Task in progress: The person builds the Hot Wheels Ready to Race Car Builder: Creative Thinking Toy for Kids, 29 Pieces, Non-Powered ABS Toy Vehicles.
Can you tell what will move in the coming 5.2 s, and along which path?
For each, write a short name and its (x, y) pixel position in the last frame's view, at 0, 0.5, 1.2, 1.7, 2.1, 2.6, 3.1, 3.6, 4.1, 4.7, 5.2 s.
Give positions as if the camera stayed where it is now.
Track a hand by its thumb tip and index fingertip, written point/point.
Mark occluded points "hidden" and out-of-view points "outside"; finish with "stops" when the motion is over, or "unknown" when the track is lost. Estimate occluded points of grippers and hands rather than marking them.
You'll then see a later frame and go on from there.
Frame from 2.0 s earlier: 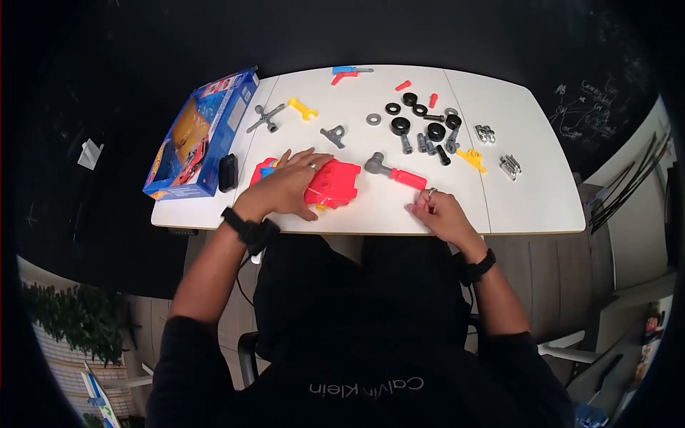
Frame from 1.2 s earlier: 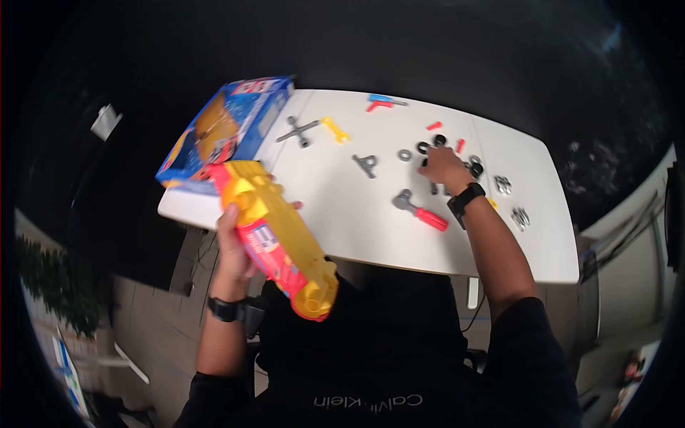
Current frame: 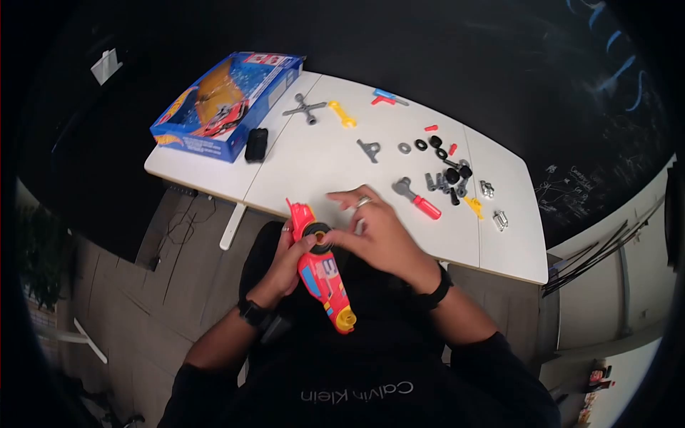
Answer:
large black wheel: (318, 236) (317, 243) (318, 243) (320, 243) (325, 238) (327, 238) (325, 242) (318, 238) (322, 237) (334, 235) (336, 235)
black wheel rim ring: (421, 144) (419, 144) (427, 151) (427, 150) (362, 168) (324, 233) (325, 241) (320, 237) (323, 236) (336, 234) (338, 235)
black plastic bolt: (454, 196) (454, 196) (454, 196) (454, 196) (454, 196) (454, 196) (454, 196) (456, 194) (459, 192) (336, 237) (333, 238)
left hand: (311, 233)/(308, 215) (302, 226)/(314, 213) (298, 231)/(312, 216) (303, 239)/(308, 214) (309, 231)/(314, 216) (310, 232)/(312, 213) (319, 248)/(313, 216) (310, 231)/(322, 224) (311, 231)/(314, 221) (324, 237)/(313, 215) (325, 237)/(313, 214)
right hand: (326, 236)/(334, 199) (419, 142)/(417, 133) (428, 158)/(423, 144) (432, 154)/(428, 143) (365, 183)/(358, 154) (328, 249)/(316, 218) (330, 234)/(327, 226) (445, 188)/(454, 184) (460, 197)/(465, 192) (350, 242)/(340, 232) (329, 243)/(343, 235)

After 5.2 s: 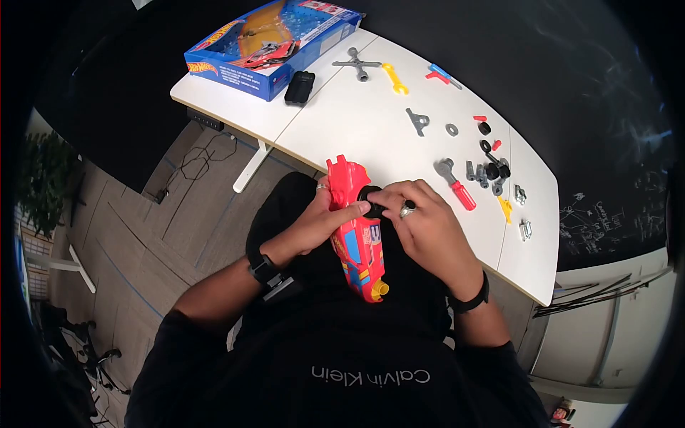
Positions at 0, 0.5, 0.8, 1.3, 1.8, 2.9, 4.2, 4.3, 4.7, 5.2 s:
red and yellow toy car body: (356, 230) (359, 231) (360, 232) (361, 235) (359, 235) (360, 240) (341, 235) (342, 235) (348, 235) (354, 243)
large black wheel: (370, 201) (374, 204) (376, 205) (378, 209) (373, 209) (337, 219) hidden hidden hidden hidden
black wheel rim ring: (374, 201) (379, 203) (379, 205) (382, 210) (377, 209) (330, 220) hidden hidden hidden hidden
black plastic bolt: (379, 204) (384, 204) (385, 208) (385, 213) (382, 212) (359, 231) hidden hidden hidden hidden
large black wheel: (491, 171) (491, 171) (491, 171) (491, 171) (491, 171) (491, 171) (496, 170) (497, 169) (498, 169) (375, 218)
left hand: (363, 200)/(351, 173) (367, 202)/(353, 175) (369, 206)/(354, 177) (371, 222)/(356, 178) (367, 222)/(355, 176) (318, 208)/(364, 165) (326, 174)/(355, 178) (328, 175)/(355, 177) (332, 182)/(357, 178) (340, 188)/(362, 178)
right hand: (374, 209)/(389, 203) (389, 211)/(391, 201) (381, 214)/(391, 207) (396, 220)/(393, 207) (396, 221)/(384, 206) (369, 268)/(372, 209) (497, 175)/(494, 159) (498, 175)/(497, 159) (496, 172)/(499, 156) (376, 248)/(372, 206)

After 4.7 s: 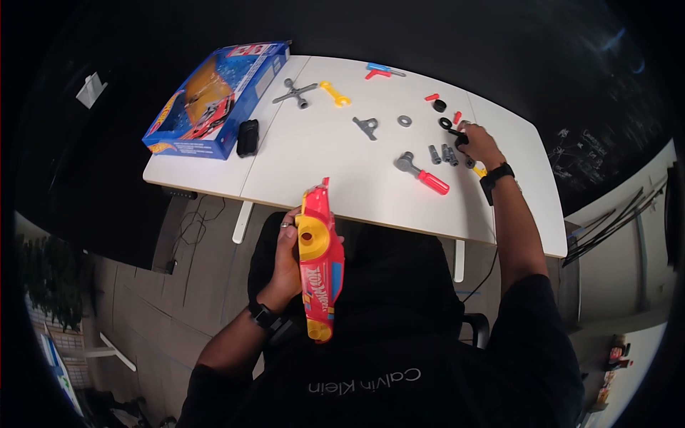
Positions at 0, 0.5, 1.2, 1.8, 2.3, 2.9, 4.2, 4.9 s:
large black wheel: (462, 141) (316, 247) (315, 238) (315, 235) (319, 230) (315, 230) (316, 234) (306, 237)
black wheel rim ring: (445, 123) (445, 123) (445, 123) (443, 122) (379, 128) (311, 232) (311, 239) (308, 237)
left hand: (286, 221)/(314, 207) (293, 225)/(315, 206) (295, 248)/(309, 207) (307, 244)/(311, 204) (294, 231)/(304, 203) (288, 234)/(302, 201) (306, 246)/(287, 203) (293, 248)/(283, 210)
right hand: (462, 145)/(460, 128) (326, 273)/(304, 240) (342, 242)/(338, 200) (449, 125)/(447, 117) (383, 148)/(381, 127) (323, 250)/(300, 216) (303, 262)/(324, 231) (465, 141)/(465, 127)

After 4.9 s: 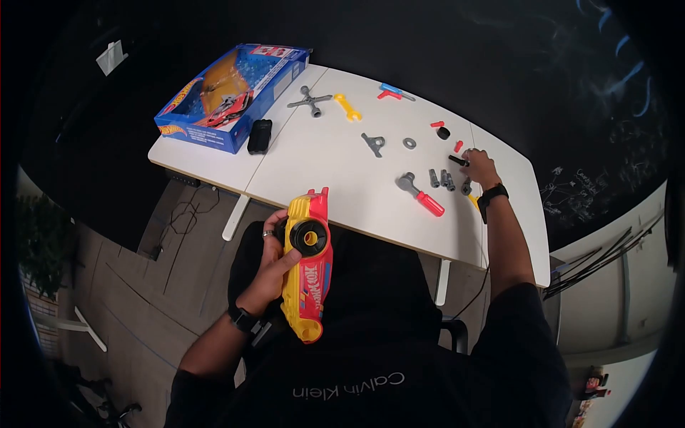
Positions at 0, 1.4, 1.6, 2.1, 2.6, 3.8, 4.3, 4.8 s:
large black wheel: (280, 230) (269, 233) (270, 233) (271, 233) (271, 233) (274, 235) (273, 236) (267, 237)
black wheel rim ring: (310, 238) (298, 240) (300, 241) (301, 242) (301, 243) (308, 248) (309, 249) (314, 252)
black plastic bolt: (458, 160) (315, 244) (310, 239) (314, 235) (306, 243) (314, 247) (319, 244) (322, 247)
left hand: (297, 245)/(288, 209) (299, 239)/(273, 210) (301, 241)/(274, 210) (302, 243)/(275, 211) (303, 245)/(276, 210) (309, 253)/(279, 212) (310, 252)/(278, 212) (314, 256)/(271, 214)
right hand: (463, 169)/(465, 156) (332, 242)/(319, 232) (322, 239)/(319, 230) (330, 234)/(337, 226) (321, 246)/(318, 227) (325, 251)/(322, 239) (323, 247)/(321, 230) (325, 250)/(320, 227)

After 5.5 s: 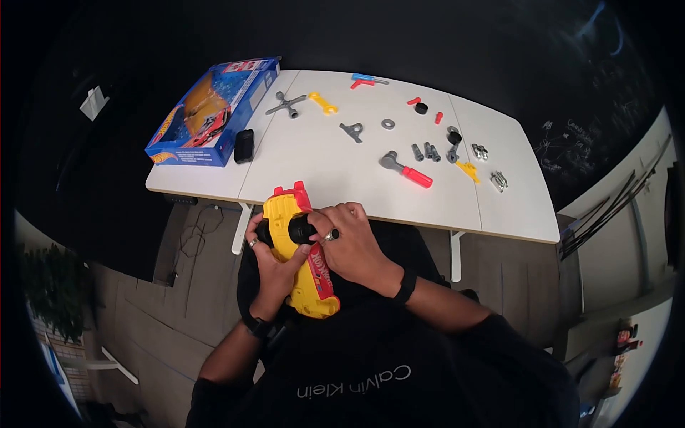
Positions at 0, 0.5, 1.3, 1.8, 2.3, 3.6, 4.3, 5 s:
red and yellow toy car body: (298, 253) (297, 251) (260, 234) (269, 231) (319, 255) (328, 230) (343, 248) (316, 253)
large black wheel: (301, 229) (298, 231) (226, 201) (235, 200) (299, 226) (298, 205) (317, 228) (282, 235)
black wheel rim ring: (307, 229) (304, 231) (223, 201) (232, 201) (296, 227) (295, 205) (314, 229) (279, 236)
black plastic bolt: (312, 230) (311, 233) (220, 202) (230, 202) (293, 228) (292, 206) (312, 229) (276, 237)
left hand: (307, 242)/(265, 210) (309, 244)/(260, 214) (216, 212)/(262, 189) (227, 210)/(286, 194) (282, 238)/(342, 217) (289, 200)/(330, 193) (313, 231)/(338, 215) (303, 244)/(309, 225)
right hand: (317, 236)/(309, 211) (319, 239)/(311, 216) (433, 218)/(446, 196) (420, 216)/(448, 192) (414, 242)/(450, 195) (419, 228)/(449, 196) (425, 240)/(443, 201) (467, 189)/(476, 179)

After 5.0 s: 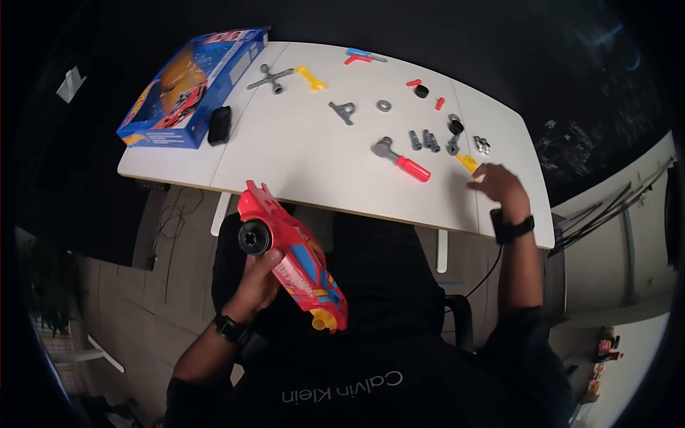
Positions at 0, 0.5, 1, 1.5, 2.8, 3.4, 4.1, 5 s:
red and yellow toy car body: (294, 258) (289, 253) (291, 252) (286, 250) (252, 212) (253, 210) (256, 198) (242, 192)
large black wheel: (256, 236) (257, 231) (258, 225) (259, 231) (219, 186) (214, 184) (218, 169) (207, 162)
black wheel rim ring: (253, 238) (256, 232) (255, 225) (257, 232) (216, 186) (211, 184) (216, 168) (204, 161)
black plastic bolt: (249, 239) (255, 232) (253, 226) (255, 233) (215, 185) (209, 184) (215, 168) (203, 160)
small black wheel: (421, 91) (421, 91) (421, 91) (420, 93) (298, 277) (296, 260) (292, 252) (292, 242)
gray wheel rim ring: (383, 105) (383, 105) (383, 105) (383, 105) (383, 105) (383, 105) (384, 105) (280, 244)
left hand: (279, 249)/(287, 223) (279, 240)/(274, 213) (256, 245)/(277, 214) (279, 265)/(299, 213) (260, 240)/(266, 205) (278, 264)/(273, 209) (271, 264)/(269, 195) (270, 256)/(258, 185)
right hand: (468, 186)/(477, 176) (483, 111)/(479, 103) (433, 98)/(429, 84) (423, 96)/(423, 91) (310, 291)/(291, 257) (297, 285)/(281, 247) (383, 104)/(379, 92) (286, 268)/(263, 233)

